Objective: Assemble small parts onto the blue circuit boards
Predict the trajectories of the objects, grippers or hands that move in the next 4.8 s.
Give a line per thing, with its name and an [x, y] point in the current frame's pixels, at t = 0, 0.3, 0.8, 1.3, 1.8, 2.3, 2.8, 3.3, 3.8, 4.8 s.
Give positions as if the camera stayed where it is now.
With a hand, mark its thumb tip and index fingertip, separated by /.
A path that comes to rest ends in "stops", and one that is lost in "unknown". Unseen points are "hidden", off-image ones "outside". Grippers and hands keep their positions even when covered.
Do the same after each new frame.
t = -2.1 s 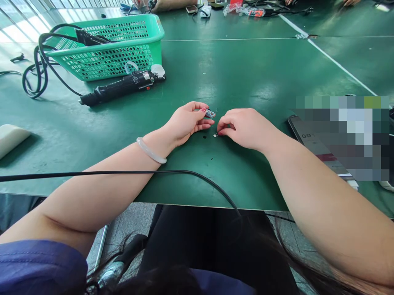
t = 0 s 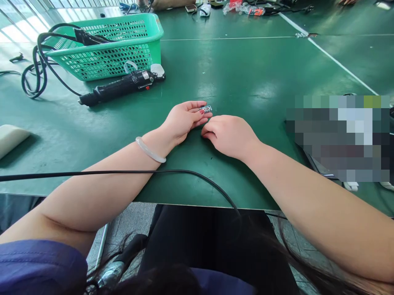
blue circuit board: [206, 109] [207, 110] [210, 113] [211, 114] [210, 117] [212, 115] [211, 114] [211, 113] [213, 110] [185, 110]
left hand: [204, 113]/[206, 105] [204, 113]/[208, 105] [208, 114]/[211, 108] [212, 115]/[211, 111] [212, 115]/[211, 114] [211, 115]/[213, 112] [210, 114]/[214, 110] [211, 114]/[214, 109] [211, 123]/[214, 108] [187, 113]/[192, 108]
right hand: [206, 133]/[203, 138] [210, 131]/[209, 137] [222, 113]/[219, 119] [223, 114]/[219, 121] [221, 115]/[218, 123] [219, 112]/[217, 113] [219, 112]/[214, 115] [219, 113]/[214, 111] [220, 112]/[218, 111] [209, 115]/[212, 113]

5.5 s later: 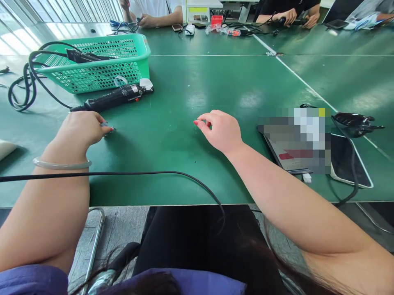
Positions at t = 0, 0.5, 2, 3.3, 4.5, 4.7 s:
blue circuit board: hidden hidden [181, 122] [194, 127] [193, 126] [186, 120]
left hand: [122, 131]/[104, 128] [121, 129]/[110, 124] [179, 115]/[188, 114] [195, 131]/[201, 121] [195, 131]/[201, 120] [187, 122]/[191, 114]
right hand: [196, 121]/[197, 124] [198, 120]/[199, 127] [192, 140]/[193, 142] [188, 117]/[200, 128] [189, 119]/[198, 127] [196, 116]/[198, 127]

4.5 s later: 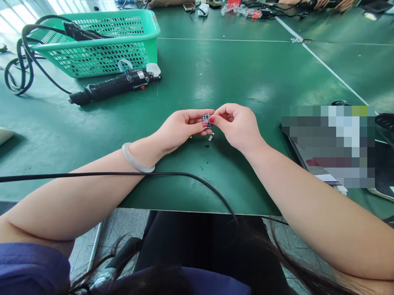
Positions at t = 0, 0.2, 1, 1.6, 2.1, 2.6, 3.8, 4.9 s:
blue circuit board: [207, 120] [199, 113] [193, 112] [192, 114] [198, 129] [198, 131] [197, 131] [200, 123]
left hand: [210, 126]/[217, 114] [200, 115]/[205, 106] [192, 110]/[198, 106] [193, 113]/[200, 108] [202, 126]/[207, 126] [201, 128]/[204, 131] [202, 128]/[206, 129] [201, 124]/[206, 118]
right hand: [204, 111]/[213, 122] [212, 109]/[212, 121] [190, 135]/[190, 140] [194, 132]/[191, 136] [206, 120]/[198, 125] [204, 123]/[198, 129] [203, 124]/[199, 131] [209, 131]/[209, 134]

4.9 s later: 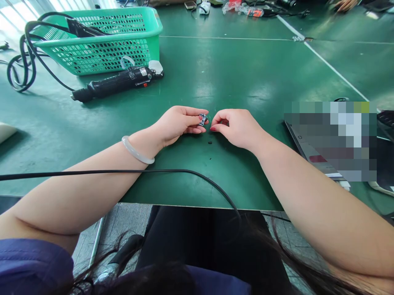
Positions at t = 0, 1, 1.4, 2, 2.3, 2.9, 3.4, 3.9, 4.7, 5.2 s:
left hand: [204, 120]/[209, 115] [205, 119]/[209, 115] [206, 119]/[209, 115] [207, 120]/[210, 115] [206, 120]/[209, 115] [207, 135]/[218, 122] [208, 131]/[215, 124] [205, 123]/[209, 112] [203, 115]/[203, 114] [207, 117]/[206, 114]
right hand: [212, 127]/[212, 130] [213, 126]/[213, 129] [215, 121]/[218, 124] [213, 130]/[213, 125] [212, 126]/[209, 124] [211, 118]/[205, 114] [209, 116]/[202, 114] [213, 118]/[209, 119] [208, 126]/[208, 126] [209, 119]/[206, 120]

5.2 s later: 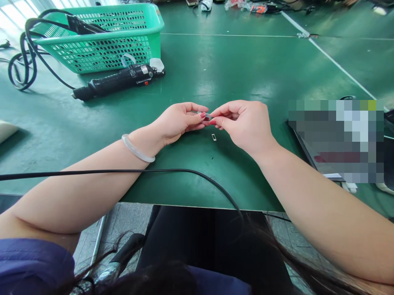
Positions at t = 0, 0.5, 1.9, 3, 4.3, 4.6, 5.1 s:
blue circuit board: [206, 116] [205, 118] [205, 116] [206, 119] [208, 126] [208, 125] [210, 119]
left hand: [209, 116]/[208, 112] [211, 123]/[208, 116] [208, 119]/[206, 113] [209, 125]/[207, 115] [212, 134]/[211, 123] [212, 134]/[211, 122] [210, 134]/[210, 110]
right hand: [212, 118]/[208, 118] [210, 117]/[209, 123] [214, 131]/[213, 136] [222, 130]/[219, 134] [215, 120]/[212, 127] [213, 125]/[213, 122] [214, 120]/[216, 120]

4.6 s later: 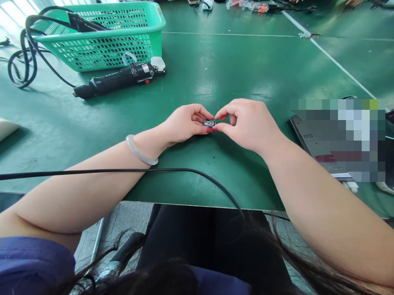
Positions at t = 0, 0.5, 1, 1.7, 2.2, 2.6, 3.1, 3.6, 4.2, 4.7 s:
blue circuit board: hidden hidden hidden hidden hidden hidden hidden hidden [112, 101] [121, 102]
left hand: [214, 134]/[212, 121] [211, 133]/[212, 109] [213, 117]/[215, 110] [136, 109]/[140, 104] [113, 113]/[103, 108] [117, 117]/[103, 113] [116, 111]/[100, 109] unknown
right hand: [214, 124]/[214, 122] [216, 119]/[217, 119] [212, 119]/[212, 119] [214, 116]/[215, 116] [217, 114]/[216, 113] [218, 114]/[216, 114] [218, 117]/[215, 118] [217, 118]/[214, 120] stops

